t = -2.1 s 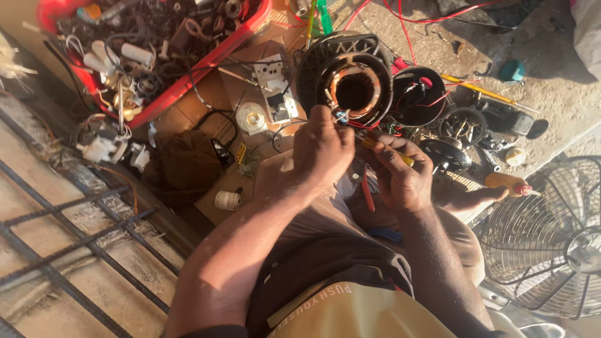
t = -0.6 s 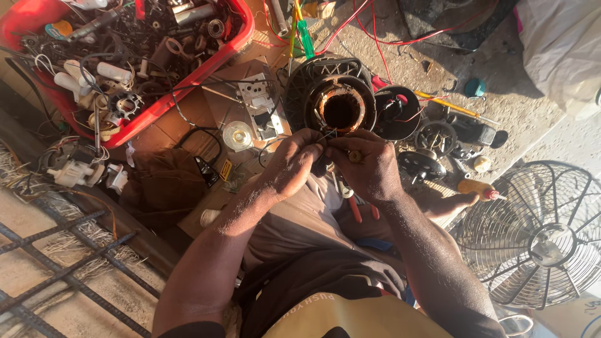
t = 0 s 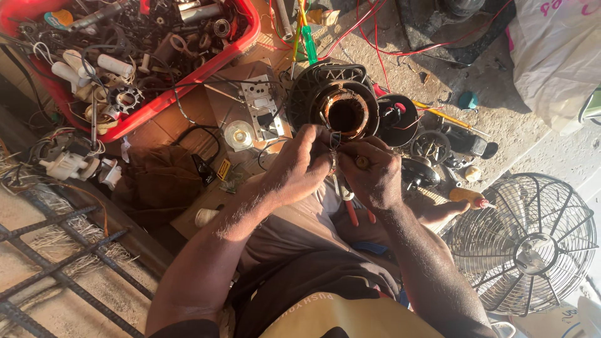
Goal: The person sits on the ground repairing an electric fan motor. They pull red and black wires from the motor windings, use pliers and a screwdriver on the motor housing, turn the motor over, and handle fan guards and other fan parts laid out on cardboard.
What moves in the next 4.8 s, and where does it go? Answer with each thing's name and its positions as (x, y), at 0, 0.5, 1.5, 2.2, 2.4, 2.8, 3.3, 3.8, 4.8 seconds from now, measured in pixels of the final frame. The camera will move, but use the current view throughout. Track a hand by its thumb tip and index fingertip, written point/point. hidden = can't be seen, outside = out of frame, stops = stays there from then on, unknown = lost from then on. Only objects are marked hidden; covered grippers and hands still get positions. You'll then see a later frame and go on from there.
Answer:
yellow-handled screwdriver: (362, 162) (359, 168) (360, 174) (387, 133) (383, 134) (387, 125) (379, 115) (388, 127) hidden
white binding thread: hidden hidden (335, 154) (334, 150) (333, 153) (333, 153) (333, 153) (333, 153) (341, 137)
left hand: (328, 156)/(327, 135) (329, 132)/(330, 112) (337, 126)/(343, 123) (328, 164)/(331, 157) (328, 167)/(329, 159) (323, 172)/(323, 169) (323, 177)/(324, 173) (327, 169)/(327, 166) (335, 146)/(336, 157)
right hand: (342, 155)/(343, 145) (339, 161)/(339, 152) (343, 164)/(343, 156) (360, 124)/(361, 115) (357, 126)/(358, 118) (362, 118)/(362, 111) (360, 105)/(364, 102) (364, 120)/(361, 116) (364, 91)/(363, 96)

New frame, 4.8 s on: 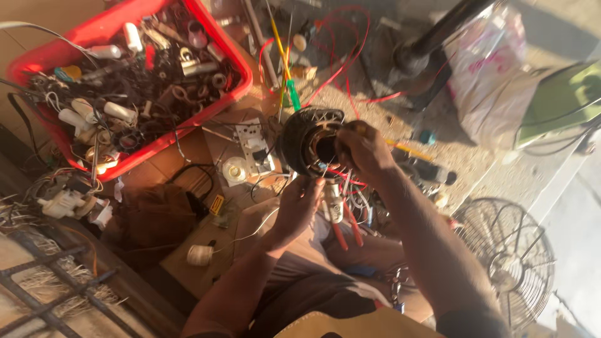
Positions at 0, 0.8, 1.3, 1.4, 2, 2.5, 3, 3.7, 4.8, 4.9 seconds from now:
yellow-handled screwdriver: hidden hidden (352, 167) (352, 166) hidden hidden (380, 168) (371, 157) (371, 141) (371, 142)
white binding thread: (325, 171) (325, 176) (308, 177) (304, 176) (327, 189) (332, 187) (325, 175) (323, 174) (326, 194) (327, 196)
left hand: (321, 179)/(321, 189) (317, 157)/(312, 178) (295, 179)/(298, 175) (278, 182)/(289, 176) (316, 197)/(321, 203) (321, 195)/(324, 200) (320, 168)/(315, 180) (323, 169)/(318, 181) (314, 203)/(317, 204) (315, 205)/(316, 209)
right hand: (342, 132)/(341, 135) (341, 183)/(343, 186) (348, 150)/(342, 146) (350, 150)/(343, 146) (350, 144)/(349, 144) (350, 143)/(349, 142) (352, 168)/(350, 153) (346, 166)/(338, 163) (347, 142)/(349, 143) (348, 144)/(349, 144)

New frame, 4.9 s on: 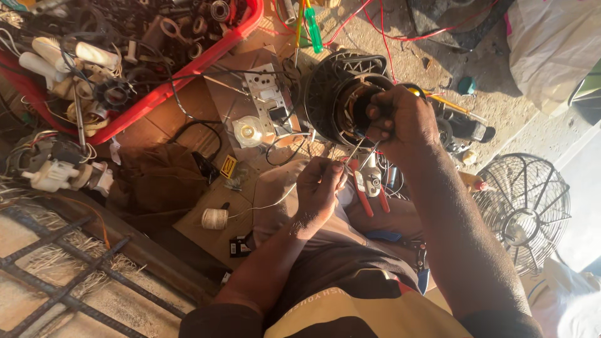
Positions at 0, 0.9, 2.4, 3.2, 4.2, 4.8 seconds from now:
yellow-handled screwdriver: (413, 95) (407, 116) (407, 109) (386, 134) (381, 143) (373, 101)
white binding thread: (353, 158) (354, 136) (338, 134) (351, 136) (352, 134) (344, 119)
left hand: (339, 167)/(339, 172) (352, 137)/(348, 143) (304, 134)/(296, 131) (348, 131)/(339, 126) (348, 133)/(348, 141) (340, 118)/(336, 115)
right hand: (383, 97)/(384, 97) (372, 127)/(360, 122) (383, 106)/(373, 99) (363, 145)/(368, 137) (364, 144)/(363, 135) (357, 108)/(352, 97)

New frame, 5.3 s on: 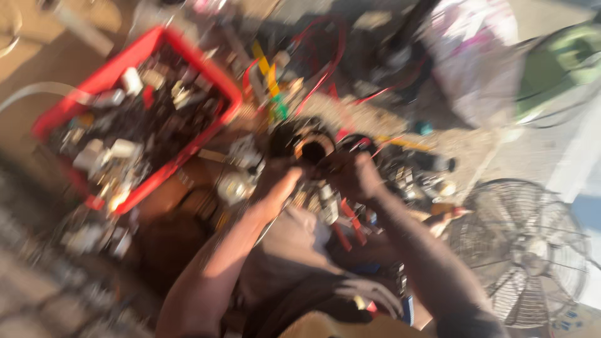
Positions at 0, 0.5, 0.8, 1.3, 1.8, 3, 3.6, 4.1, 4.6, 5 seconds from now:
white binding thread: hidden hidden hidden hidden hidden (315, 180) (306, 170) (303, 150) (306, 167) (309, 179)
left hand: (301, 170)/(308, 171) (281, 159)/(286, 161) (269, 122)/(271, 122) (274, 112)/(275, 120) (289, 170)/(284, 170) (314, 175)/(312, 178) (301, 172)/(299, 166) (304, 159)/(301, 158) (303, 164)/(307, 166) (292, 169)/(289, 170)
right hand: (320, 173)/(315, 164) (311, 157)/(303, 153) (309, 149)/(306, 144) (312, 158)/(310, 154) (315, 177)/(312, 177) (317, 186)/(315, 179) (317, 169)/(314, 160) (312, 151)/(306, 144) (316, 176)/(314, 163) (333, 172)/(330, 169)

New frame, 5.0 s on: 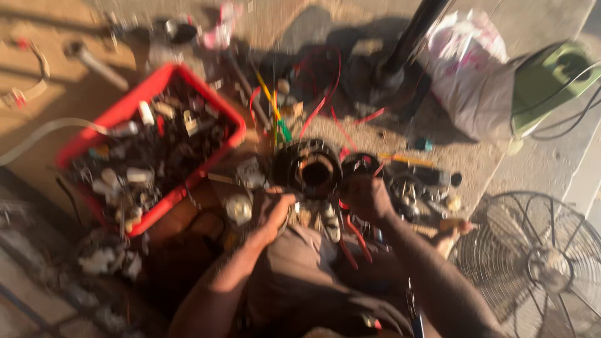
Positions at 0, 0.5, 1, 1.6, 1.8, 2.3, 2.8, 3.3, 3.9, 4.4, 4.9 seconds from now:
yellow-handled screwdriver: hidden (350, 183) (348, 201) (347, 220) (348, 204) (420, 241) (350, 277) stops
blue-handled wire cutters: (412, 303) (412, 303) (412, 303) (412, 303) (412, 303) (412, 303) (412, 303) (412, 303) (460, 312) (433, 300) (315, 248)
white binding thread: (315, 199) (299, 186) (307, 196) (324, 224) (317, 201) (310, 199) (308, 197) (307, 193) (304, 190) stops
left hand: (297, 190)/(294, 191) (276, 174)/(285, 186) (278, 166)/(280, 169) (329, 265)/(325, 266) (308, 197)/(302, 205) (310, 198)/(312, 201) (308, 199)/(302, 200) (305, 198)/(302, 195) (302, 193)/(298, 192) stops
right hand: (338, 191)/(334, 188) (332, 184)/(331, 182) (328, 188)/(327, 186) (329, 203)/(326, 202) (328, 203)/(326, 202) (415, 223)/(411, 212) (381, 298)/(370, 274) (423, 324)/(422, 318) outside/(477, 329) (401, 308)/(417, 298) (302, 275)/(294, 266)

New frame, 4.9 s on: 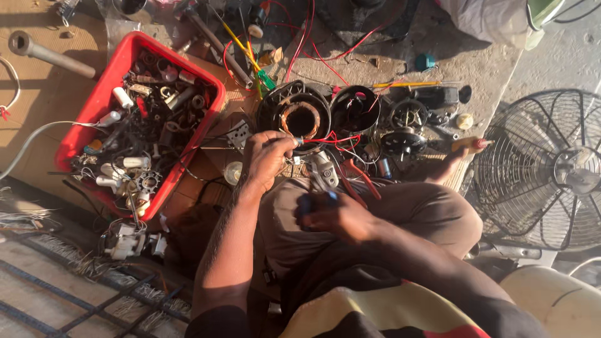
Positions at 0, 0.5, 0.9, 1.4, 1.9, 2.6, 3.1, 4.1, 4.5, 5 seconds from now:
blue-handled wire cutters: (319, 195) (298, 176) (297, 177) (324, 208) (454, 222) (434, 244) (412, 249) stops
white binding thread: (297, 144) (300, 147) (300, 148) (258, 198) (125, 301) (174, 263) stops
left hand: (294, 142)/(293, 141) (294, 143)/(295, 144) (295, 146)/(293, 143) (231, 210)/(233, 214) (70, 337)/outside (319, 144)/(328, 138) (316, 131)/(325, 118) (329, 142)/(323, 118) (310, 138)/(315, 123) (325, 113)/(326, 108)
right hand: (313, 222)/(305, 216) (295, 196)/(285, 184) (295, 196)/(282, 182) (334, 243)/(325, 226) (496, 227)/(466, 201) (418, 253)/(466, 210) (321, 149)/(329, 117) (316, 143)/(328, 140) (306, 140)/(296, 130) (405, 152)/(400, 140)

